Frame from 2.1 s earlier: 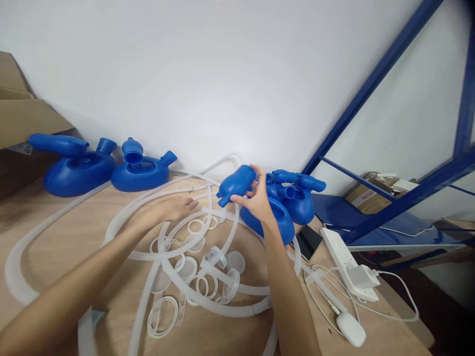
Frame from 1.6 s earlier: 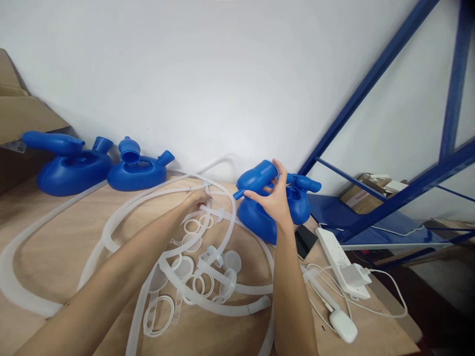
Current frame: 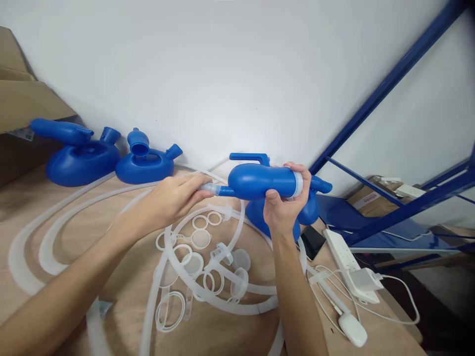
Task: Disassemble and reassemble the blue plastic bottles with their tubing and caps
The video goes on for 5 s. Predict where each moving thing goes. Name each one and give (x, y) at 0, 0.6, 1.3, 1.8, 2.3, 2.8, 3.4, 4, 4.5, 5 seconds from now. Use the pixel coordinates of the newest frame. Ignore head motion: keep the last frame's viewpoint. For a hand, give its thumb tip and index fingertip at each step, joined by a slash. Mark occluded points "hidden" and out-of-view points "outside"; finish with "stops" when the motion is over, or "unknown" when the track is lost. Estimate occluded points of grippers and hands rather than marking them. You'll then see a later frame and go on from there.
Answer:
small blue receiver cup with handle: (261, 182) (250, 184) (256, 184) (252, 182) (271, 181) (262, 191) (261, 191) (264, 196) (266, 194) (263, 201)
translucent corrugated tube with cap: (49, 242) (48, 243) (108, 245) (111, 239) (106, 244) (141, 281) (147, 276) stops
left hand: (209, 190)/(211, 186) (208, 195)/(214, 188) (217, 195)/(217, 189) (214, 186)/(216, 175) (215, 189)/(215, 176) (222, 199)/(225, 196) (222, 198)/(219, 198) (223, 202)/(226, 198) (223, 199)/(219, 199) (234, 206)/(223, 206)
right hand: (267, 194)/(290, 163) (263, 182)/(273, 168) (253, 183)/(275, 169) (250, 183)/(277, 168) (276, 180)/(297, 164) (265, 204)/(288, 177) (263, 206)/(285, 178) (262, 210)/(288, 181) (263, 208)/(292, 181) (252, 216)/(284, 193)

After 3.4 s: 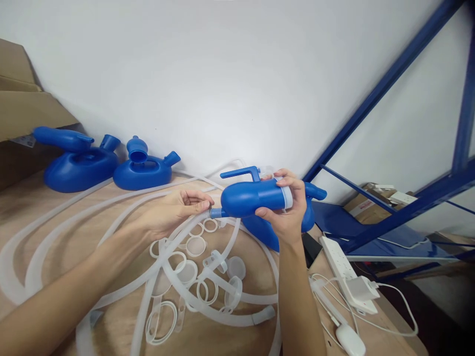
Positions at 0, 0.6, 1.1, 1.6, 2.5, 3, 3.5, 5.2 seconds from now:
small blue receiver cup with handle: (252, 198) (255, 203) (257, 200) (253, 207) (248, 206) (219, 177) (287, 167) outside
blue plastic urinal bottle: (261, 229) (261, 229) (261, 229) (261, 229) (261, 229) (270, 225) (268, 214) (377, 175)
translucent corrugated tube with cap: (137, 281) (139, 283) (140, 281) (138, 282) (137, 285) (110, 237) (130, 237) (305, 271)
left hand: (215, 204)/(213, 204) (216, 209)/(220, 205) (216, 205)/(212, 205) (227, 212)/(216, 212) (223, 213)/(225, 211) (196, 186)/(189, 196) (264, 181)/(249, 194) (217, 247)/(228, 239)
right hand: (254, 212)/(275, 185) (253, 216)/(278, 188) (254, 214)/(281, 188) (243, 222)/(272, 199) (249, 220)/(267, 195) (277, 216)/(282, 212) (266, 199)/(273, 199) (407, 195)/(439, 191)

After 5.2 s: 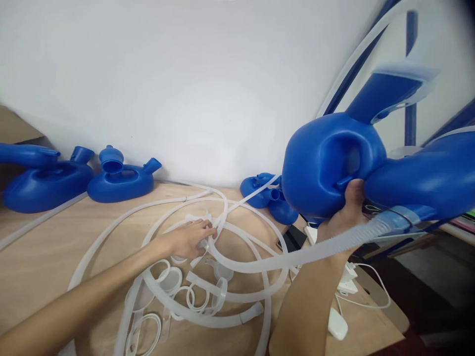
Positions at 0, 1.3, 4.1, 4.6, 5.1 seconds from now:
small blue receiver cup with handle: (427, 180) (419, 181) (415, 203) (268, 177) (232, 170)
blue plastic urinal bottle: (330, 163) (322, 171) (365, 146) (250, 176) (219, 184)
translucent corrugated tube with cap: (282, 261) (265, 245) (208, 274) (190, 230) (170, 182)
translucent corrugated tube with cap: (211, 242) (202, 226) (135, 240) stops
left hand: (202, 250)/(214, 241) (210, 218)/(208, 202) (196, 284)/(217, 242) (146, 170)/(142, 173) (143, 189)/(134, 178)
right hand: (354, 178)/(384, 172) (346, 176)/(348, 179) (402, 181)/(350, 162) unknown

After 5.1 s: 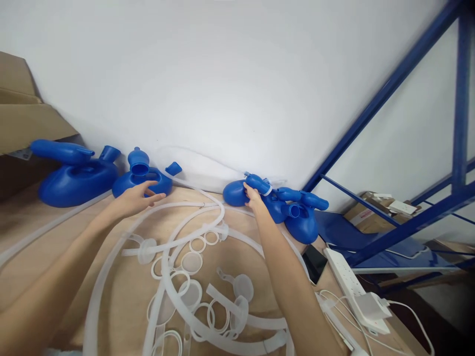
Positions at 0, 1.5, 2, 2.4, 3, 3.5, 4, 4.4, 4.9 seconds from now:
small blue receiver cup with handle: (258, 184) hidden (285, 231) stops
blue plastic urinal bottle: (237, 194) (259, 205) stops
blue plastic urinal bottle: (302, 224) (252, 255) (256, 264) (254, 267) (247, 271) (247, 272) (248, 272) (247, 275) (242, 276)
small blue receiver cup with handle: (315, 202) (275, 218) (267, 248) (264, 249) (240, 241) (239, 240) (243, 240) (245, 246) (255, 255)
white plastic ring: (197, 244) (197, 244) (197, 244) (204, 241) (219, 235) (215, 247) (216, 250) (216, 254) (216, 259)
left hand: (169, 196)/(158, 182) (191, 248)/(198, 251) (190, 247)/(211, 248) unknown
right hand: (241, 183)/(243, 184) (238, 228)/(252, 219) (277, 258)/(276, 208) (269, 250)/(258, 229) (248, 253)/(241, 234) (245, 264)/(237, 234) (245, 255)/(237, 243) (244, 260)/(235, 233) (248, 268)/(249, 238)

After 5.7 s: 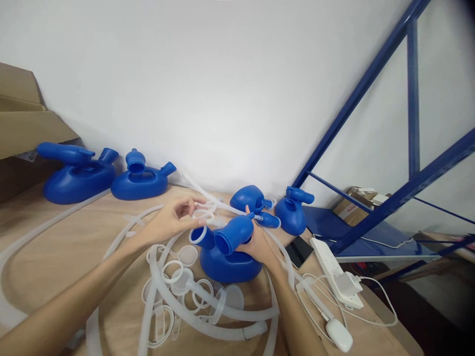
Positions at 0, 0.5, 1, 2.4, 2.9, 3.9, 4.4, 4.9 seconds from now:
small blue receiver cup with handle: (235, 234) (240, 235) (244, 242) (238, 224) (242, 229) (238, 230) stops
white plastic ring: (197, 233) (196, 230) (195, 226) (197, 221) (201, 225) (199, 224) hidden hidden
white plastic ring: (199, 209) (222, 242) (226, 246) (239, 246) (244, 246) (238, 246) stops
translucent corrugated tube with cap: (165, 220) (165, 220) (165, 220) (165, 220) (165, 226) (176, 191) (202, 198) (194, 198)
left hand: (207, 222)/(192, 219) (221, 253)/(229, 229) (222, 264)/(234, 229) (228, 246)/(243, 231) (149, 246)/(164, 238) (204, 216)/(189, 215) (202, 210)/(210, 210) (194, 208)/(199, 207)
right hand: (228, 247)/(239, 209) (227, 248)/(251, 208) (232, 260)/(241, 224) (241, 249)/(242, 244) (239, 244)/(235, 233) (236, 253)/(229, 223) unknown

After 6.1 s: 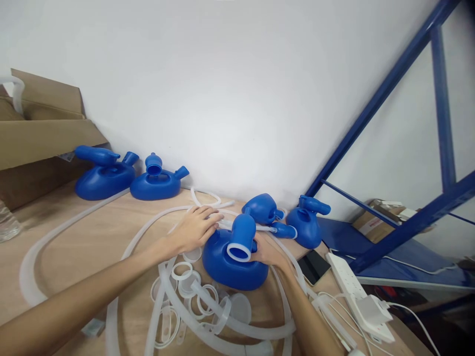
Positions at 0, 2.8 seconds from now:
blue plastic urinal bottle: (234, 266) (332, 198)
small blue receiver cup with handle: (242, 236) (427, 217)
white plastic ring: (238, 252) (438, 230)
translucent corrugated tube with cap: (204, 204) (326, 99)
right hand: (236, 258)/(232, 231) (355, 211)/(363, 198)

